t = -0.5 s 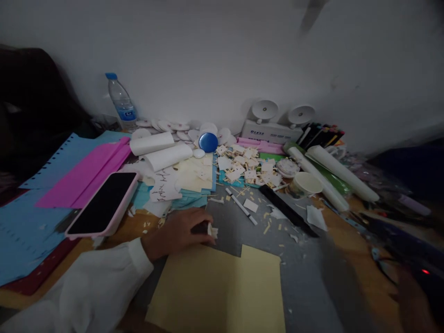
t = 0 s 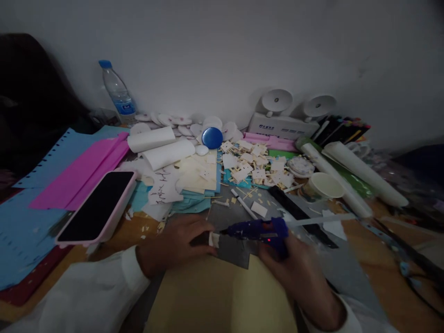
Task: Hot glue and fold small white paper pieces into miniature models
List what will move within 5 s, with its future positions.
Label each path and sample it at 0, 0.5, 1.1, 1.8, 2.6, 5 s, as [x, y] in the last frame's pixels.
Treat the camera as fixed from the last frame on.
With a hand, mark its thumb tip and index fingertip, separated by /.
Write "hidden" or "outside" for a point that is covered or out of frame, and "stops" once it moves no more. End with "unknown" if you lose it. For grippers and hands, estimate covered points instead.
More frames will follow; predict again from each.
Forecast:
blue hot glue gun: [262, 232] [253, 240] [251, 242] [252, 249] [252, 242] [403, 282]
right hand: [262, 239]/[263, 233] [258, 245]/[260, 244] [259, 247]/[258, 236] [261, 250]/[254, 247] [260, 244]/[258, 238] unknown

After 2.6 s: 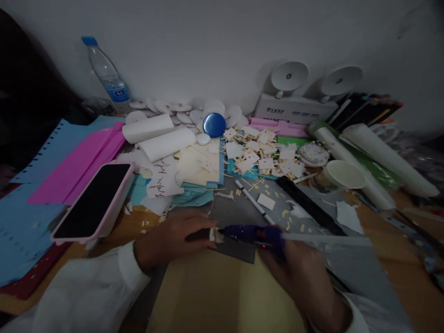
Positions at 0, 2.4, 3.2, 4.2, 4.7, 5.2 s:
small white folded paper square with yellowish patch: [216, 235] [223, 238] [225, 249] [226, 256] [227, 258] [226, 249]
blue hot glue gun: [258, 237] [429, 282] stops
left hand: [212, 246]/[218, 226] [217, 257]/[212, 228] [221, 269]/[219, 239] [221, 272]/[226, 249] [222, 273]/[228, 253] [221, 270]/[217, 241]

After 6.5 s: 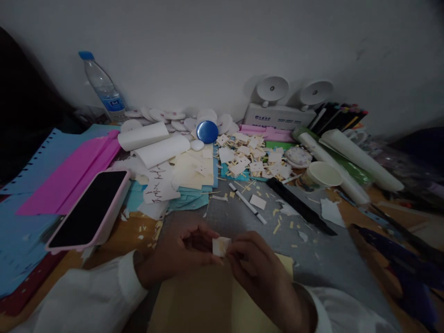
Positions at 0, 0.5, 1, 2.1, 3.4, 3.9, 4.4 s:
small white folded paper square with yellowish patch: [221, 246] [222, 246] [233, 253] [238, 269] [230, 264] [219, 195] [220, 191]
left hand: [220, 265]/[216, 239] [221, 255]/[215, 237] [225, 254]/[229, 256] [233, 252]/[229, 260] [229, 270]/[234, 256] [218, 202]/[220, 193] [226, 232]/[233, 216]
right hand: [233, 255]/[228, 256] [235, 262]/[225, 257] [241, 257]/[237, 250] [243, 255]/[244, 259] [235, 255]/[246, 272] [268, 298]/[279, 320] unknown

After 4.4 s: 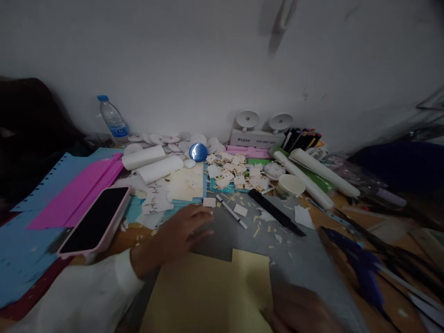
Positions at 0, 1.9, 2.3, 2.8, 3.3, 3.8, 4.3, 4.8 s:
black utility knife: [276, 212] [275, 194] [312, 207] [277, 208] [269, 208] [273, 210] stops
small white folded paper square: [240, 210] [240, 210] [231, 217] [219, 227] [204, 238] [210, 243] stops
narrow white paper strip: hidden hidden hidden hidden hidden hidden [218, 218] [212, 235]
left hand: [209, 234]/[216, 221] [196, 255]/[198, 260] [211, 241]/[210, 238] [237, 217]/[235, 223] [198, 238]/[206, 237] [207, 254]/[211, 243] [204, 253]/[209, 236] [206, 252]/[209, 233]

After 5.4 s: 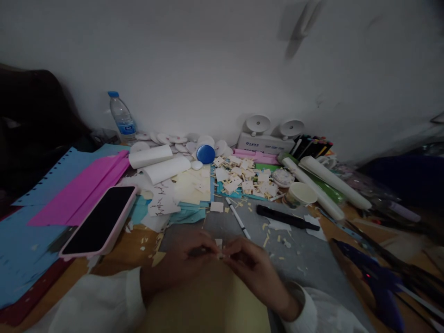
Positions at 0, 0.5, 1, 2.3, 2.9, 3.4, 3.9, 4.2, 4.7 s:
black utility knife: [287, 218] [287, 218] [287, 218] [279, 217] [302, 247] [325, 256] [316, 251] [311, 250] [310, 251]
narrow white paper strip: [221, 255] [221, 254] [218, 243] [210, 237] [216, 230] stops
left hand: [214, 255]/[218, 257] [217, 254]/[219, 252] [212, 245]/[212, 245] [208, 239]/[210, 238] [130, 208]/[106, 195] [132, 206]/[103, 199] [134, 208]/[104, 195] [134, 208]/[106, 196] [167, 219]/[169, 203]
right hand: [224, 259]/[225, 260] [224, 256]/[225, 257] [335, 286]/[330, 289] [296, 222]/[284, 217] [284, 229]/[291, 225] [290, 230]/[291, 226] [286, 229]/[289, 220] [284, 229]/[285, 220] [287, 231]/[281, 220]

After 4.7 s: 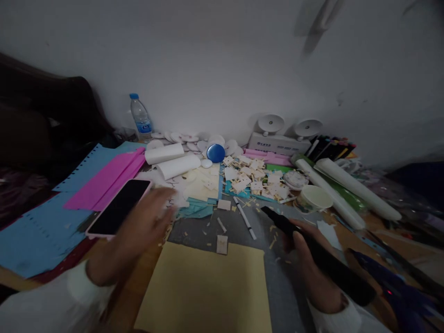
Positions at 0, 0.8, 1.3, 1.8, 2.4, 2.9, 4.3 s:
black utility knife: [316, 253] [257, 258] [249, 264] [246, 265] [266, 264] [279, 238] [270, 240]
narrow white paper strip: [222, 225] [223, 223] [221, 225] [221, 226] [219, 226] [211, 218] [193, 224]
left hand: [176, 209]/[179, 195] [222, 224]/[219, 229] [220, 227]/[221, 231] [220, 228]/[224, 227] [219, 227]/[221, 229] [211, 220]/[216, 221] [145, 198]/[121, 187]
right hand: [293, 231]/[288, 221] [245, 243]/[242, 232] [240, 253]/[233, 240] [242, 253]/[228, 242] [256, 251]/[247, 235] [283, 233]/[266, 214] [281, 232]/[262, 218]

